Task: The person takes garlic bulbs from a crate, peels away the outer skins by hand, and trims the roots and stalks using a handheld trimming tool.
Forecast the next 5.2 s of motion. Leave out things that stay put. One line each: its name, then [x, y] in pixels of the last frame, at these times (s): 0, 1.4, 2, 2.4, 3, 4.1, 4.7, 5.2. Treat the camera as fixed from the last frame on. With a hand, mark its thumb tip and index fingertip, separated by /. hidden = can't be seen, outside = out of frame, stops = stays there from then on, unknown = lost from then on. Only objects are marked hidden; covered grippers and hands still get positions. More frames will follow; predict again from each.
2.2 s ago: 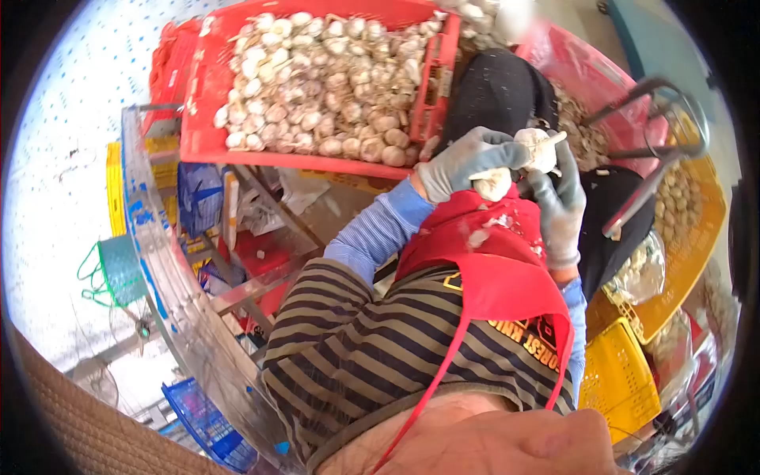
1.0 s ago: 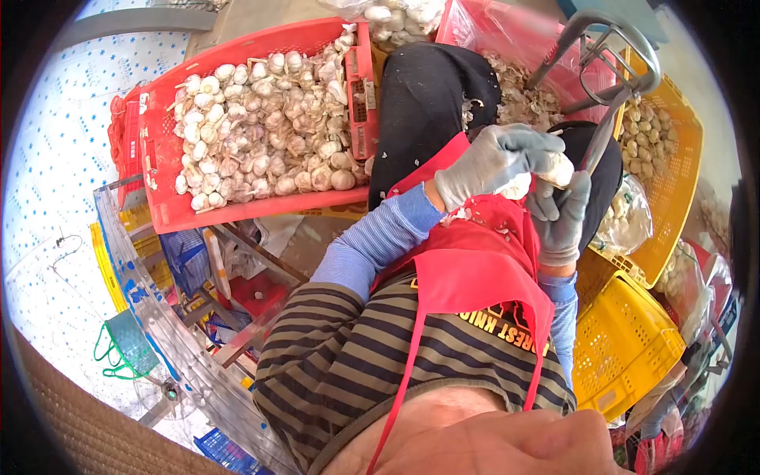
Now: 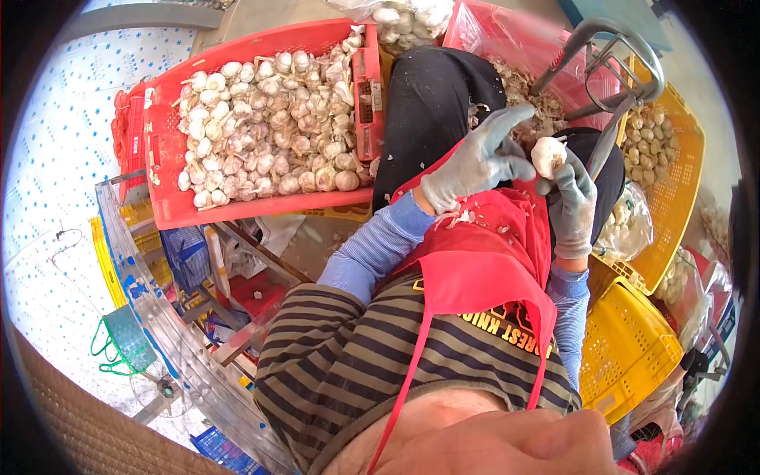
white garlic bulb: [549, 156] [590, 105] [591, 102] [585, 124] [564, 181] hidden hidden hidden
left hand: [530, 169]/[533, 120] [596, 113]/[598, 109] [607, 106]/[601, 113] [590, 136]/[593, 126] [561, 191]/[587, 169] [332, 103]/[327, 93] [355, 164]/[343, 144] [289, 115]/[308, 121]
right hand: [563, 161]/[549, 145] [593, 183]/[600, 167] [593, 183]/[601, 165] [596, 170]/[620, 145] [577, 180]/[556, 181] [629, 226]/[631, 213] [640, 230]/[637, 218] [651, 231]/[647, 218]

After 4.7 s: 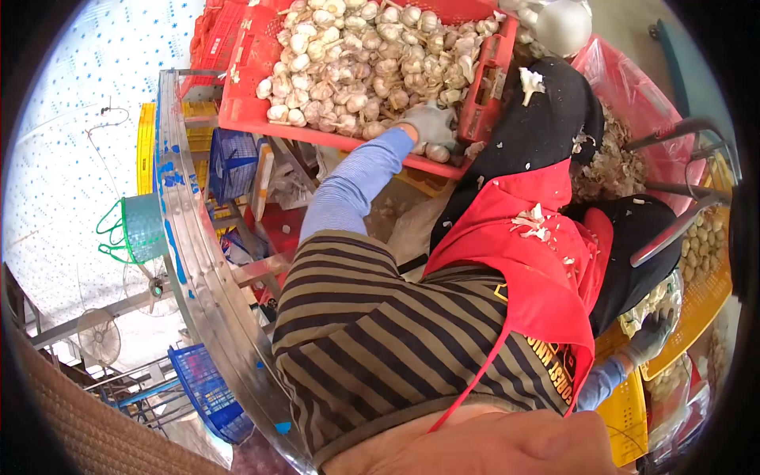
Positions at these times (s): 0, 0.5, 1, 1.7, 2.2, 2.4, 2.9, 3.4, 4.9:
white garlic bulb: hidden [424, 79] [619, 183] [645, 221] [647, 190] [658, 193] [677, 187] [682, 190] [670, 244]
white garlic bulb: hidden hidden [589, 195] [623, 216] [617, 212] [628, 210] [652, 211] [661, 218] [606, 241]
metal lever trimming tool: [698, 207] [698, 207] [698, 207] [698, 207] [705, 206] [702, 205] [712, 205] [715, 205] [702, 210]
left hand: [453, 139]/[446, 116] [413, 64]/[424, 79] [618, 186]/[625, 167] [633, 247]/[664, 192] [650, 217]/[652, 178] [655, 217]/[659, 174] [676, 218]/[683, 179] [684, 217]/[686, 185] [640, 255]/[652, 243]
right hand: [670, 319]/[671, 307] [683, 323]/[683, 309] [612, 187]/[638, 159] [620, 219]/[633, 205] [670, 250]/[673, 235] [674, 231]/[688, 217] [676, 248]/[684, 226] [670, 251]/[686, 239] [673, 263]/[666, 237]

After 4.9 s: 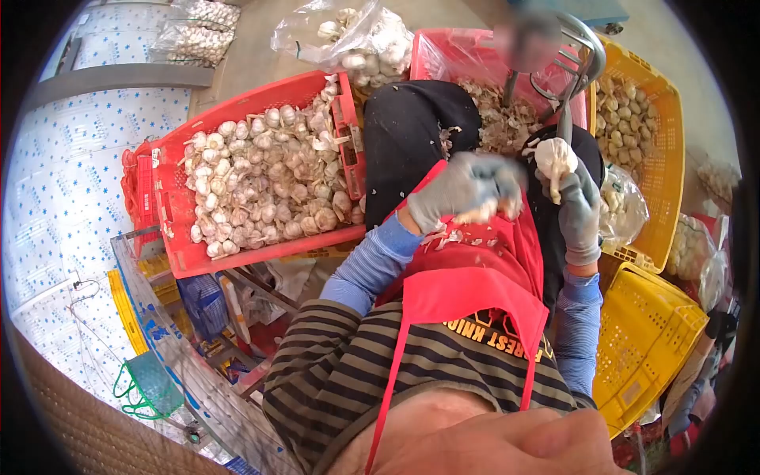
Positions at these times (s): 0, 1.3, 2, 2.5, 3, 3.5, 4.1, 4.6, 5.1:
white garlic bulb: [555, 159] [560, 209] hidden hidden hidden hidden hidden hidden hidden
white garlic bulb: [479, 210] [524, 234] [512, 159] [506, 133] [524, 108] [518, 155] [507, 131] [534, 108] [537, 104]
left hand: [518, 197]/[530, 176] [563, 208]/[568, 194] [500, 151]/[513, 136] [505, 140]/[507, 113] [527, 111]/[526, 94] [513, 128]/[521, 129] [499, 143]/[511, 107] [530, 109]/[539, 87] [529, 98]/[541, 103]
right hand: [566, 173]/[549, 157] [549, 225]/[575, 191] [607, 192]/[610, 198] [567, 169]/[581, 139] [557, 156]/[553, 137] [516, 171]/[529, 134] [572, 165]/[569, 148] [564, 165]/[555, 151] [557, 169]/[556, 160]

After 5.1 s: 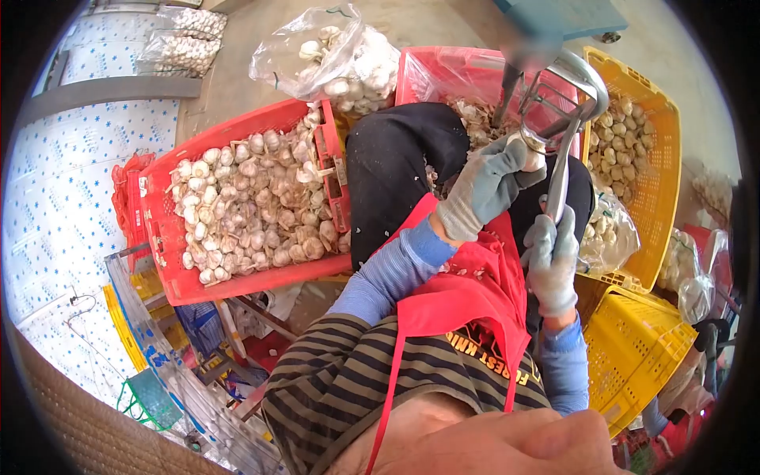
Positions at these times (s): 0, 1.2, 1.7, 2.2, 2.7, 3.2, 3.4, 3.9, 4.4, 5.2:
white garlic bulb: [527, 154] [527, 155] [518, 160] [528, 208] [502, 224] [577, 248] hidden hidden hidden hidden
metal lever trimming tool: [570, 134] [571, 136] [562, 142] stops
left hand: [519, 149]/[532, 152] [514, 148]/[534, 136] [493, 155]/[521, 138] [490, 266]/[500, 257] [486, 228]/[504, 203] [427, 230]/[435, 223] [312, 210]/[314, 200] [301, 185]/[283, 174] [297, 179]/[293, 180] [291, 229]/[288, 227]
right hand: [542, 221]/[543, 209] [549, 211]/[546, 190] [546, 195]/[565, 166] [528, 223]/[539, 187] [527, 227]/[520, 221] [566, 249]/[581, 228] [600, 226]/[602, 219] [600, 232]/[595, 223] stops

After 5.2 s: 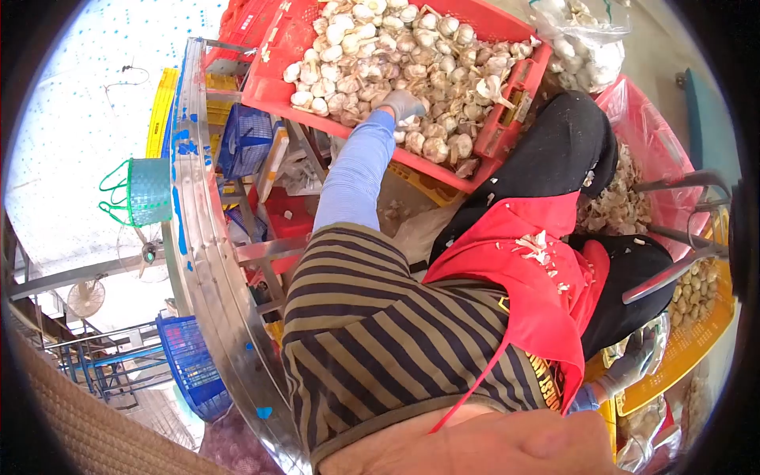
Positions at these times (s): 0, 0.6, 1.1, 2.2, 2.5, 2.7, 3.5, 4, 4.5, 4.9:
white garlic bulb: hidden [477, 97] [641, 241] [685, 239] [688, 236] [688, 235] [665, 252] [647, 272] [630, 244] [637, 240]
white garlic bulb: hidden [446, 112] hidden [656, 241] [660, 232] [661, 229] [635, 250] [599, 249] hidden hidden
metal lever trimming tool: [695, 255] [695, 255] [695, 255] [713, 255] [712, 255] [712, 256] [697, 256] stops
left hand: [422, 118]/[416, 114] [468, 108]/[473, 98] [629, 227]/[633, 187] [682, 259]/[687, 242] [689, 254]/[684, 240] [686, 256]/[685, 241] [665, 273]/[672, 256] [629, 254]/[633, 249] [622, 259]/[649, 237] [618, 265]/[638, 231]
right hand: [652, 341]/[653, 330] [665, 318]/[667, 302] [654, 260]/[651, 230] [671, 292]/[677, 275] [668, 288]/[670, 277] [667, 289]/[671, 278] [652, 273]/[678, 248] [645, 281]/[659, 261] [630, 258]/[635, 242] [631, 249]/[646, 235]

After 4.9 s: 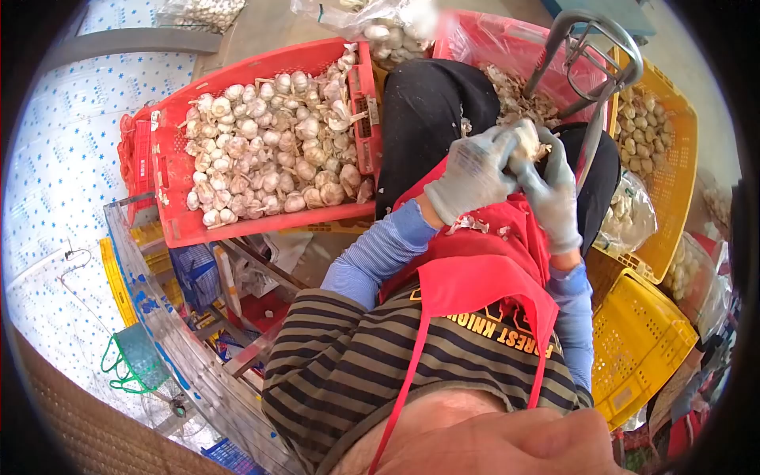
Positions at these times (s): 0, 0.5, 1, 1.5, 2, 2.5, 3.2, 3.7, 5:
white garlic bulb: [525, 142] [521, 160] [496, 148] [529, 161] [526, 161] [531, 189] [516, 166] [519, 157] [562, 98]
white garlic bulb: hidden hidden [465, 182] [507, 214] hidden hidden [483, 211] [488, 207] [540, 136]
left hand: [526, 178]/[520, 135] [536, 196]/[528, 133] [477, 138]/[507, 156] [540, 173]/[535, 178] [535, 188]/[511, 141] [531, 203]/[534, 165] [519, 171]/[526, 164] [513, 164]/[524, 142] [559, 93]/[570, 96]
right hand: [523, 156]/[531, 131] [549, 154]/[544, 148] [531, 192]/[558, 137] [555, 145]/[540, 146] [518, 159]/[537, 137] [533, 146]/[521, 152] [532, 169]/[537, 153] [519, 166]/[522, 162] [575, 154]/[591, 133]

